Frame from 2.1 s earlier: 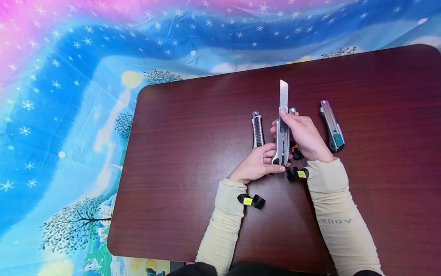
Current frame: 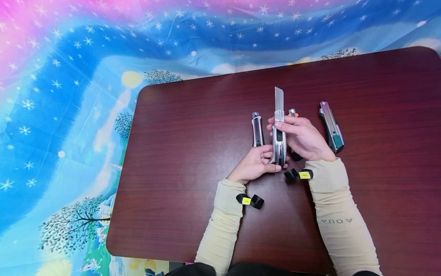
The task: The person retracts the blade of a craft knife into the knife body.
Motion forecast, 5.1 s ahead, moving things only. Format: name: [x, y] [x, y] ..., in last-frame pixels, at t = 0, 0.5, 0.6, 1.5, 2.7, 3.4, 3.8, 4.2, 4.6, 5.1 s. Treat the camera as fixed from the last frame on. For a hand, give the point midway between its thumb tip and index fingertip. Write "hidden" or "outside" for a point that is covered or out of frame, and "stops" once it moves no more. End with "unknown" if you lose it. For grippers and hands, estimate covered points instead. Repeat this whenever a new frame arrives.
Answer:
left hand: [286, 161] [286, 160] [286, 160] [284, 160] [283, 158] [280, 152] [282, 153] stops

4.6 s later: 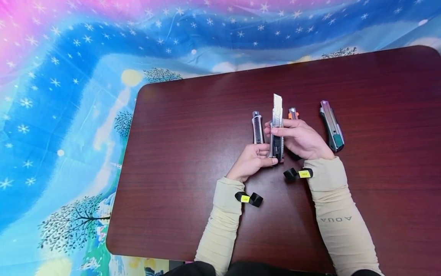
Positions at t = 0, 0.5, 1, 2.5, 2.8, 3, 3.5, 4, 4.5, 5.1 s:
left hand: [283, 156] [282, 156] [281, 155] [281, 152] [280, 152] [281, 151] [278, 150] [277, 147] stops

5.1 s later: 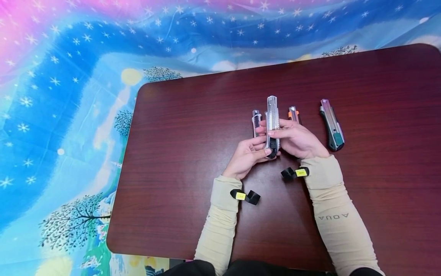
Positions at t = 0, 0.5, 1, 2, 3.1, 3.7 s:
silver craft knife with black slider: [273, 127] [272, 127] [271, 128] [269, 126] [238, 118] [228, 127]
left hand: [276, 144] [275, 143] [274, 143] [272, 140] [237, 126] [224, 132]
right hand: [266, 129] [265, 129] [265, 129] [262, 128] [247, 128] [235, 141]

